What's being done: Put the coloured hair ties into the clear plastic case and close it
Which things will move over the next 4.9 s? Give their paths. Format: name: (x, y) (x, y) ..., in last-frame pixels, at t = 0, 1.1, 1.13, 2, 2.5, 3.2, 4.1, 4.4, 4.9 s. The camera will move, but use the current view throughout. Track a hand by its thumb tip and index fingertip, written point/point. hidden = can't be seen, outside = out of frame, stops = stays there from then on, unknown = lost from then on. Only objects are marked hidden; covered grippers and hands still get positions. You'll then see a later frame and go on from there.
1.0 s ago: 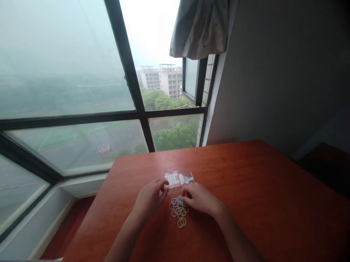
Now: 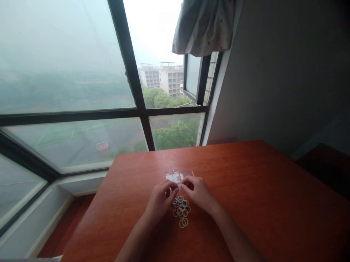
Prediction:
mint green hair tie: hidden (182, 203) (182, 203) (182, 180) (180, 181) (168, 177) hidden hidden hidden
left hand: (178, 189)/(179, 191) (165, 179)/(166, 173) (165, 179)/(166, 173) (177, 181)/(179, 180) (179, 183)/(180, 186) (166, 176)/(166, 178) (164, 178)/(166, 178) (165, 179)/(167, 179) (166, 179)/(168, 180)
right hand: (182, 186)/(181, 188) (187, 200)/(183, 200) (187, 200)/(184, 200) (186, 182)/(187, 184) (186, 181)/(186, 184) (185, 188)/(184, 190) (188, 200)/(185, 201) (181, 196)/(179, 197) (178, 200)/(175, 201)

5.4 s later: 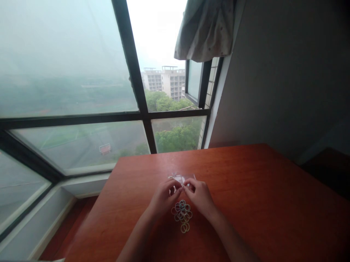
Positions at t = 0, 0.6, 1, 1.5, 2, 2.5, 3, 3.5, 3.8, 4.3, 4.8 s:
mint green hair tie: (183, 186) (169, 180) (170, 179) hidden hidden hidden hidden hidden hidden hidden hidden
light blue hair tie: hidden hidden hidden hidden hidden hidden hidden (182, 204) (182, 204) (184, 200) (182, 188)
left hand: (181, 188)/(182, 192) (166, 178)/(166, 180) (167, 179)/(167, 180) (166, 181)/(165, 175) (168, 182)/(168, 177) (168, 182)/(169, 177) (167, 181)/(169, 178) (173, 184)/(173, 186) (177, 188)/(177, 191) (176, 188)/(177, 191) (178, 189)/(180, 192)
right hand: (184, 188)/(183, 188) (189, 185)/(186, 186) (189, 187)/(187, 188) (189, 191)/(187, 192) (189, 201)/(186, 202) (191, 205)/(186, 207) (190, 200)/(187, 202) (187, 191)/(186, 192) (187, 191)/(186, 191) (188, 196)/(187, 197) (186, 190)/(185, 190)

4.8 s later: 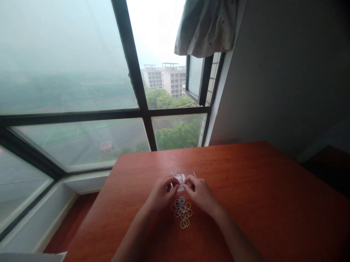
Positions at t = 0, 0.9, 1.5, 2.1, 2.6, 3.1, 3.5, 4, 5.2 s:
light blue hair tie: hidden (183, 202) (183, 184) (170, 178) hidden hidden hidden hidden hidden
light blue hair tie: hidden hidden hidden hidden (184, 201) (183, 183) (175, 181) hidden hidden
left hand: (178, 186)/(179, 189) (167, 176)/(168, 177) (180, 186)/(182, 189) (167, 178)/(168, 179) (167, 177)/(168, 178) (180, 185)/(181, 186) (174, 182)/(175, 184) (168, 179)/(168, 180) (173, 182)/(175, 183)
right hand: (185, 187)/(185, 187) (187, 201)/(184, 202) (186, 185)/(185, 187) (187, 197)/(186, 197) (187, 199)/(186, 198) (187, 185)/(186, 186) (187, 185)/(186, 186) (188, 197)/(187, 197) (188, 197)/(186, 198)

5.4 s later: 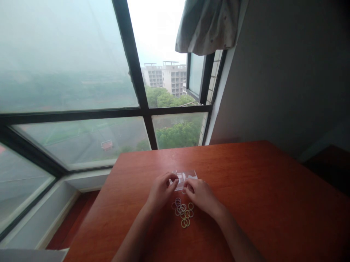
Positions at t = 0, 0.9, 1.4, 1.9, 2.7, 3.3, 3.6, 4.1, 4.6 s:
pale pink hair tie: (184, 191) (169, 177) hidden hidden hidden hidden hidden hidden hidden
lilac hair tie: (178, 203) (178, 203) (178, 203) (178, 203) (179, 201) (183, 181) (176, 178) hidden hidden
pink hair tie: (178, 200) (178, 200) (178, 200) (178, 200) (178, 200) (178, 200) (178, 200) (176, 198) (179, 182)
left hand: (177, 181)/(178, 183) (169, 175)/(168, 177) (170, 177)/(170, 179) (170, 178)/(171, 180) (170, 179)/(171, 180) (179, 185)/(182, 185) (175, 179)/(177, 180) (173, 176)/(175, 176) (176, 179)/(177, 180)
right hand: (186, 189)/(185, 191) (188, 193)/(186, 194) (187, 196)/(185, 197) (183, 200)/(179, 201) (183, 198)/(180, 199) (187, 182)/(186, 182) (186, 184)/(184, 185) (179, 199)/(179, 198) (184, 186)/(182, 187)

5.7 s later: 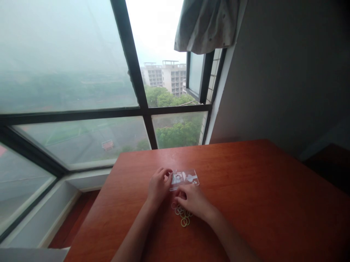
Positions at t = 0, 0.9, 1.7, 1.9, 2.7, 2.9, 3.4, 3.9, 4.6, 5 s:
pink hair tie: (174, 204) (183, 179) (175, 177) hidden hidden hidden hidden hidden hidden hidden
pale pink hair tie: hidden hidden hidden hidden (183, 206) (183, 205) (183, 192) (180, 182) hidden hidden
white hair tie: hidden hidden hidden hidden hidden hidden (185, 204) (185, 204) (184, 203) (183, 186)
left hand: (171, 174)/(173, 175) (180, 180)/(181, 182) (173, 175)/(174, 177) (174, 174)/(175, 176) (167, 177)/(168, 178) (168, 178)/(169, 179) (173, 179)/(174, 180) (176, 183)/(177, 185) (169, 179)/(170, 178) (180, 187)/(181, 189)
right hand: (178, 199)/(177, 200) (187, 179)/(187, 180) (189, 179)/(187, 180) (188, 180)/(187, 183) (188, 205)/(184, 205) (188, 204)/(184, 205) (185, 190)/(185, 192) (186, 185)/(185, 186) (187, 200)/(185, 202) (186, 185)/(185, 186)

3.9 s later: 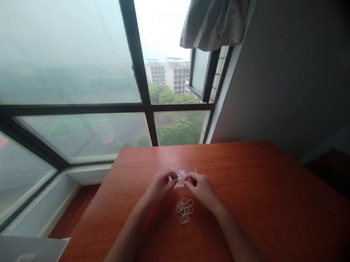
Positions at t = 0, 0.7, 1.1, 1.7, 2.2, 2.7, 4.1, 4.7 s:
white hair tie: (184, 201) (183, 201) (183, 184) (181, 182) (171, 176) hidden hidden hidden
white hair tie: hidden hidden (181, 206) (181, 206) (181, 206) (181, 204) (182, 182) (171, 177)
left hand: (176, 180)/(177, 182) (169, 176)/(171, 176) (180, 184)/(181, 186) (179, 182)/(179, 184) (167, 180)/(169, 181) (168, 179)/(170, 180) (178, 182)/(178, 184) (168, 178)/(170, 179)
right hand: (186, 183)/(185, 184) (187, 198)/(184, 199) (186, 183)/(185, 184) (185, 182)/(184, 183) (186, 186)/(184, 187) (184, 200)/(183, 200) (186, 182)/(185, 184) (186, 190)/(184, 192)

